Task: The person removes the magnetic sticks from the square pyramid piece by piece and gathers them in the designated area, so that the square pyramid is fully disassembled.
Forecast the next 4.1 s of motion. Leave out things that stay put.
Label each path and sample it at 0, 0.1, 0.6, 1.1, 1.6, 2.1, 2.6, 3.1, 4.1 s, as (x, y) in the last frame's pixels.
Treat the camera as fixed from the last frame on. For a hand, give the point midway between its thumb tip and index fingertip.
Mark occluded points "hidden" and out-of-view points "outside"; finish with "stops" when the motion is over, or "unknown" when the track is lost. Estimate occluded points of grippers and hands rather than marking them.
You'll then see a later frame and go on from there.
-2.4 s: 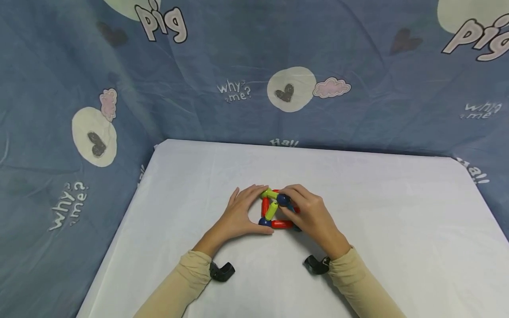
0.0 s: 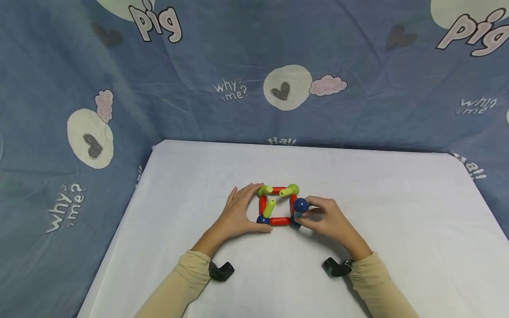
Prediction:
dark blue magnetic ball: (301, 206) (300, 205) (302, 206) (298, 206) (298, 205) (297, 206) (268, 176) (263, 167) (267, 166)

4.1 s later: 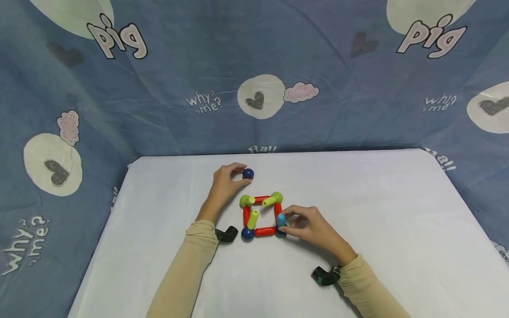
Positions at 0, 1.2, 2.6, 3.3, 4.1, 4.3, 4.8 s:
left hand: (242, 173) (242, 173) (277, 221) (272, 224) stops

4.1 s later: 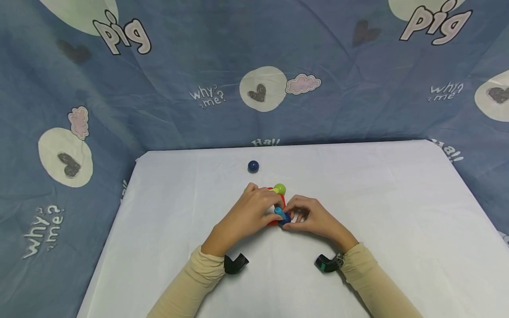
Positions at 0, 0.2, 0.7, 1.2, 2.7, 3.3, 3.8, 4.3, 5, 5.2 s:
light blue magnetic stick: (279, 212) (279, 212) (279, 211) (271, 193) (215, 188) stops
left hand: (273, 215) (273, 215) (273, 215) (263, 195) (208, 187) (206, 188) (205, 188) (206, 187) (239, 200) (252, 210)

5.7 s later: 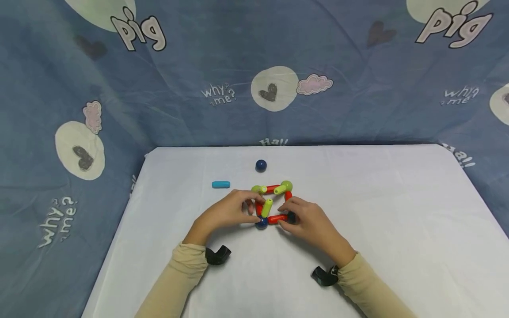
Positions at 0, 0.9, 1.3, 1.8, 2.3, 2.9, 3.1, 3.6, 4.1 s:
lime green magnetic stick: (266, 208) (274, 207) (281, 213) (274, 210) (275, 215) (271, 220) stops
dark blue magnetic ball: (261, 223) (274, 222) (280, 227) (279, 226) (283, 226) (286, 222) stops
magnetic stick and ball pyramid frame: (275, 203) (279, 198) (280, 197) (279, 197) (280, 197) (283, 197) stops
left hand: (254, 212) (263, 214) (257, 212) (263, 206) (267, 214) (265, 222) stops
right hand: (271, 218) (266, 222) (272, 227) (277, 223) (281, 220) (284, 217) (284, 218) (278, 224) (277, 223)

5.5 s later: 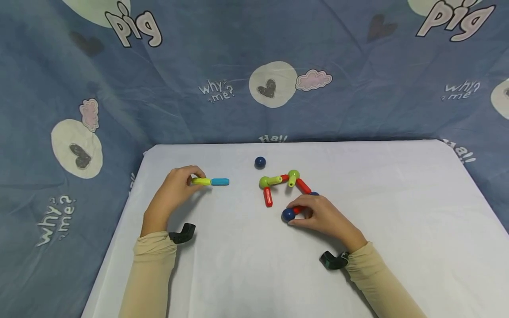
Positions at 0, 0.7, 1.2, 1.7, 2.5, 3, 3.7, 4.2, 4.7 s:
dark blue magnetic ball: (288, 215) (288, 214) (288, 214) (288, 214) (283, 214) (279, 214) (279, 216) (279, 218) (269, 211)
left hand: (198, 184) (192, 183) (192, 183) (192, 183) (221, 189) (275, 216) (274, 217) (273, 219) (262, 212)

